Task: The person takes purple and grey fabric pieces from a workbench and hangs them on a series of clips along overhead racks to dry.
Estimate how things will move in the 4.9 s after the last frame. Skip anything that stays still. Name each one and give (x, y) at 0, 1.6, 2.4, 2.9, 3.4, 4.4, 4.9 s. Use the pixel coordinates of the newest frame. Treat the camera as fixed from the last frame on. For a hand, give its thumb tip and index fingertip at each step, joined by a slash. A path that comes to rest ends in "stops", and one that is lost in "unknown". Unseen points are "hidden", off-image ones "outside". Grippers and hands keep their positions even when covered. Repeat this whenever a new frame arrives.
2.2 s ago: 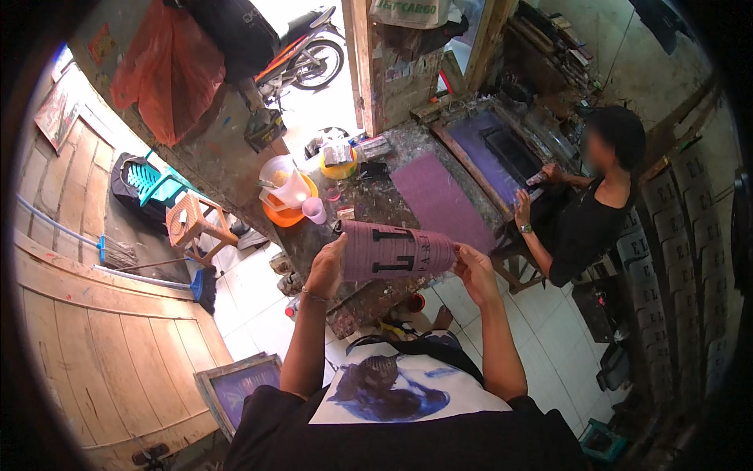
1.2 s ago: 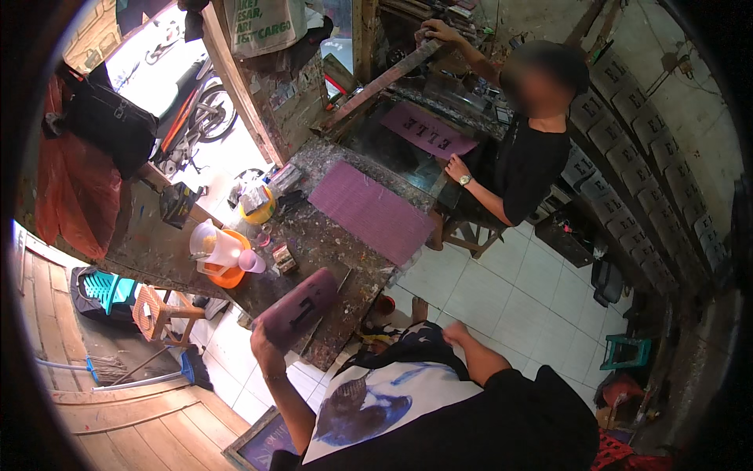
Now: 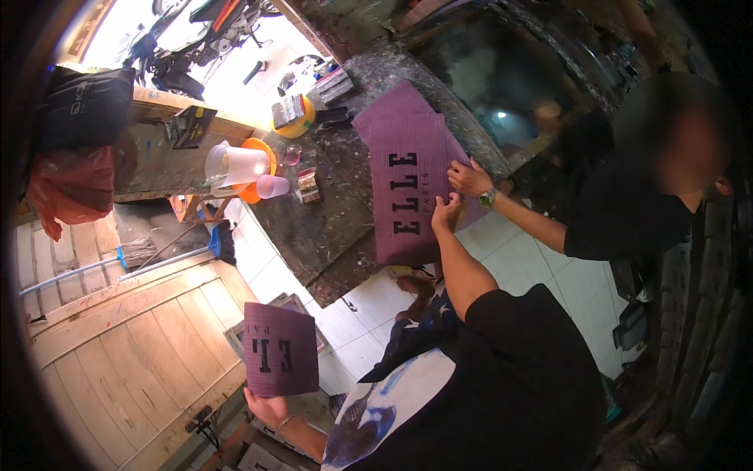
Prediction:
purple printed fabric piece: (281, 349) (408, 356) outside outside outside outside outside
purple printed fabric piece: (411, 191) (469, 465) outside outside outside hidden hidden
left hand: (246, 386)/(252, 369) (374, 345)/(387, 338) outside outside outside outside outside
right hand: (439, 195)/(451, 193) (486, 430)/(485, 427) outside outside outside unknown

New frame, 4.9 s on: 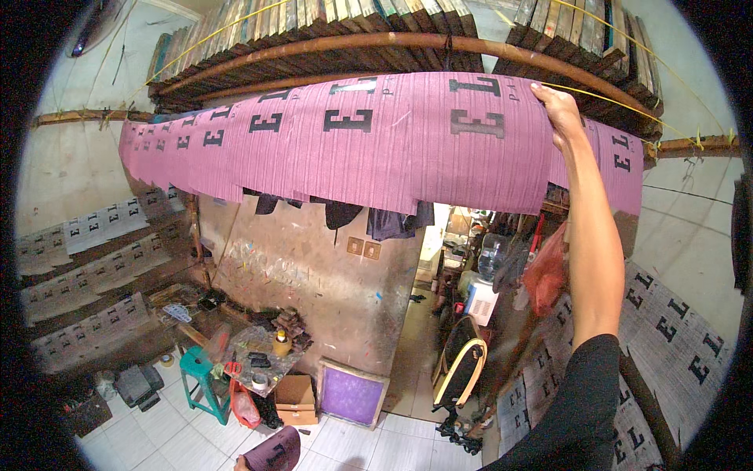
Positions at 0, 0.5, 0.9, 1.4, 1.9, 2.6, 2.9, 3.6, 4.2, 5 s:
purple printed fabric piece: (273, 450) outside (341, 463) (403, 420) (591, 131) (571, 152) (562, 151) hidden hidden hidden
purple printed fabric piece: (480, 139) (463, 143) (463, 143) (463, 143) (463, 143) (463, 143) (463, 143) hidden hidden hidden
left hand: (241, 460)/(250, 458) outside (281, 460)/(301, 462) (292, 449)/(317, 448) (316, 446)/(337, 443) (326, 466)/(347, 466) outside unknown
right hand: (533, 85)/(527, 87) (526, 238)/(526, 235) (376, 432)/(367, 435) (430, 382)/(423, 377) (631, 89)/(618, 76) (606, 101)/(609, 108) (612, 106)/(618, 118) outside outside unknown

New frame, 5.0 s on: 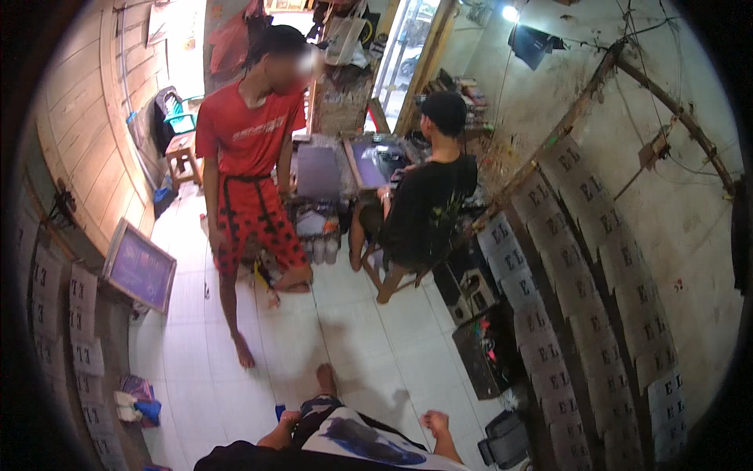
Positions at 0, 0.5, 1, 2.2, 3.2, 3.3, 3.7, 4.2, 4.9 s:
left hand: (301, 415)/(298, 416) (280, 316)/(283, 320) (274, 323)/(276, 329) (279, 245)/(280, 253) (272, 255)/(273, 263) (273, 258)/(272, 265) (274, 276)/(270, 273) (273, 267)/(274, 273) (298, 267)/(300, 273)
right hand: (427, 416)/(425, 414) (400, 356)/(399, 358) (385, 297)/(384, 299) (377, 272)/(375, 276) (370, 273)/(369, 276) (370, 276)/(369, 279) (367, 280)/(366, 282) (371, 273)/(370, 277) (402, 271)/(401, 274)

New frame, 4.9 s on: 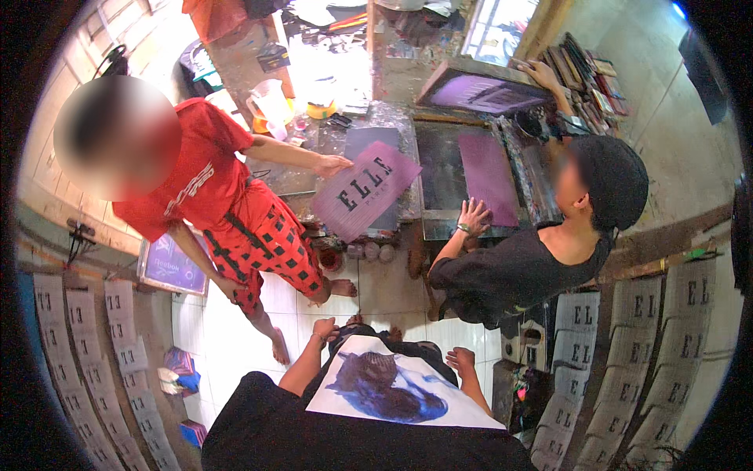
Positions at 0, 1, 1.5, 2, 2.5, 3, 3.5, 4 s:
left hand: (333, 319)/(336, 323) (347, 326)/(349, 328) (348, 323)/(349, 325) (345, 336)/(344, 338) (347, 329)/(347, 331) (347, 331)/(347, 333) stops
right hand: (455, 349)/(453, 348) (461, 367)/(459, 366) (455, 372)/(453, 372) (461, 360)/(458, 360) (458, 363)/(456, 362) (459, 358)/(457, 357) stops

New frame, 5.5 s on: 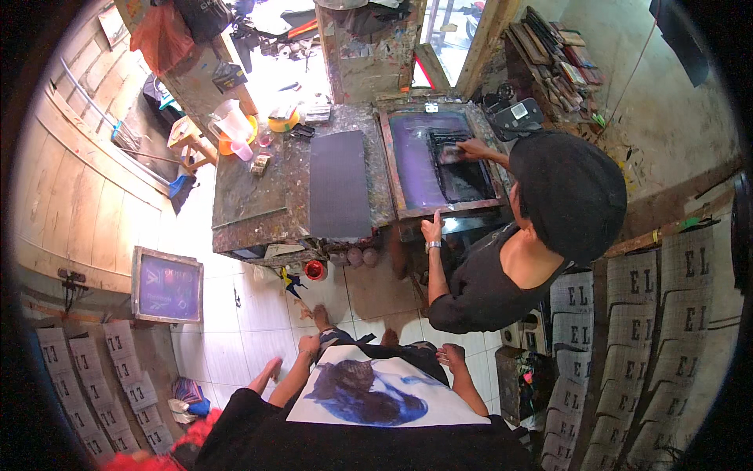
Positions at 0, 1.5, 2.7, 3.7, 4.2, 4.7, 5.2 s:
dark grey printed fabric piece: (462, 170) (462, 170) (462, 170) (462, 170) (337, 213) (322, 185) (273, 205)
left hand: (319, 336)/(316, 341) (249, 275)/(248, 276) (265, 274)/(263, 273) (240, 282)/(243, 287) (229, 278)/(233, 283) (262, 236)/(267, 241) (236, 168)/(246, 165)
right hand: (444, 346)/(442, 345) (352, 311)/(351, 311) (348, 311)/(348, 314) (341, 284)/(344, 285) (326, 258)/(329, 260) (279, 165)/(280, 166) (232, 194)/(242, 199)

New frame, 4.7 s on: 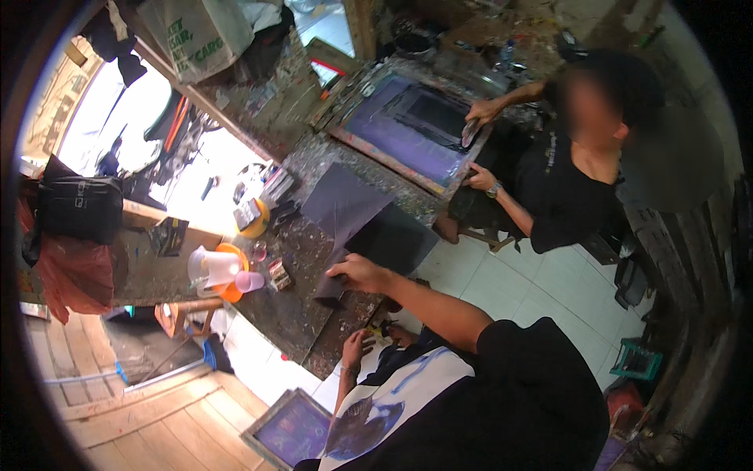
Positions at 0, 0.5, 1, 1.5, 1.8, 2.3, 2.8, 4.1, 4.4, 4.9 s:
dark grey printed fabric piece: (351, 241) (327, 321) (291, 323) (285, 344) (270, 338) (291, 337) (288, 351) (286, 304) (303, 330) (294, 329)
dark grey printed fabric piece: (440, 136) (440, 136) (440, 136) (440, 136) (440, 136) (440, 136) (440, 136) (366, 235) (372, 234) (391, 265)
left hand: (362, 334)/(367, 332) (294, 315)/(299, 303) (245, 348)/(242, 334) (230, 364)/(248, 347) (237, 360)/(253, 345) (248, 354)/(263, 338) (263, 373)/(276, 352) (299, 440)/(304, 415) (280, 423)/(287, 401) (251, 352)/(271, 333)
right hand: (333, 271)/(332, 270) (356, 348)/(363, 339) (350, 329)/(360, 330) (373, 330)/(369, 323) (448, 331)/(449, 332) (450, 336)/(451, 336) (456, 318)/(455, 318) (402, 249)/(406, 248) (397, 251)/(403, 251) (413, 260)/(417, 263)

